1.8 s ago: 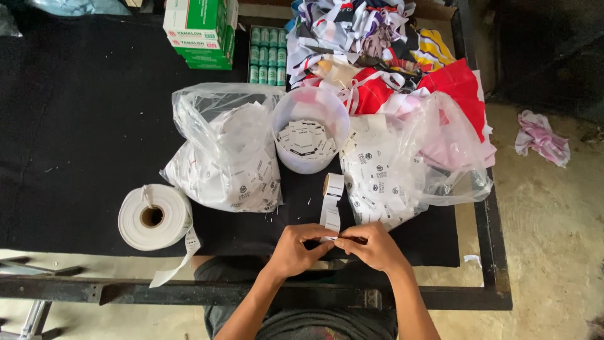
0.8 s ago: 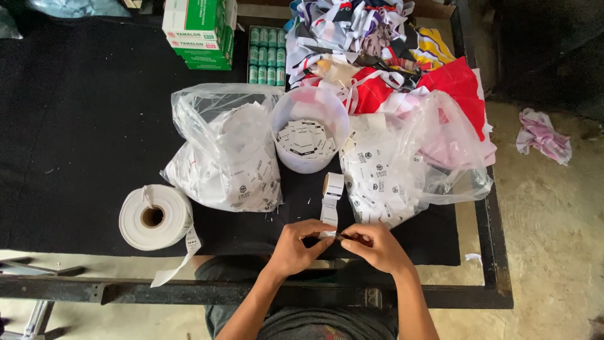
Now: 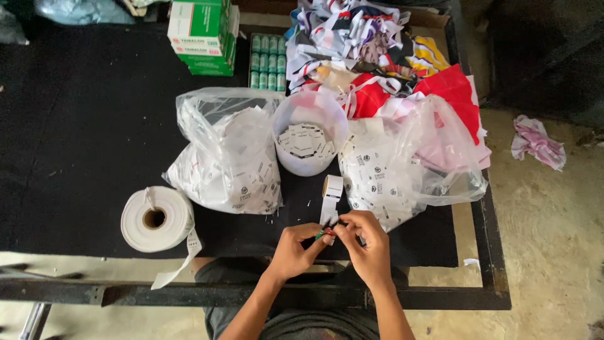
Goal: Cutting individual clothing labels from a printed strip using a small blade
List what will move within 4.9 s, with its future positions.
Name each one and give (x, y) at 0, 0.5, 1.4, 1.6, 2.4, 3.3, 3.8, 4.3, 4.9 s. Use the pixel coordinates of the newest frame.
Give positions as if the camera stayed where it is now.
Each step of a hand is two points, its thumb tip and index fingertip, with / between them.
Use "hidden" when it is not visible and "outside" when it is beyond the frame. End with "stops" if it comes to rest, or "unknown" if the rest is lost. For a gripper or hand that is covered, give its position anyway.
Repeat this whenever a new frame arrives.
small cutting blade: (325, 232) (319, 227) (317, 220) (318, 224) (320, 227) (326, 231) (325, 235) stops
left hand: (331, 236)/(333, 243) (327, 229)/(327, 243) (310, 227)/(320, 223) (314, 231)/(323, 224) (316, 234)/(324, 230) (321, 236)/(325, 232) (322, 240)/(327, 241) (323, 240)/(322, 247) (324, 239)/(322, 247)
right hand: (340, 228)/(339, 219) (329, 236)/(337, 234) (329, 241)/(327, 236) (330, 241)/(330, 232) stops

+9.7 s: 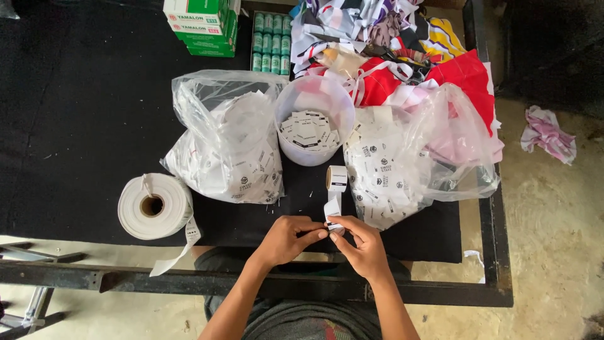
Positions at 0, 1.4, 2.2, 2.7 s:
right hand: (333, 235)/(328, 219) (332, 235)/(328, 219) (330, 236)/(326, 219) (347, 225)/(339, 217)

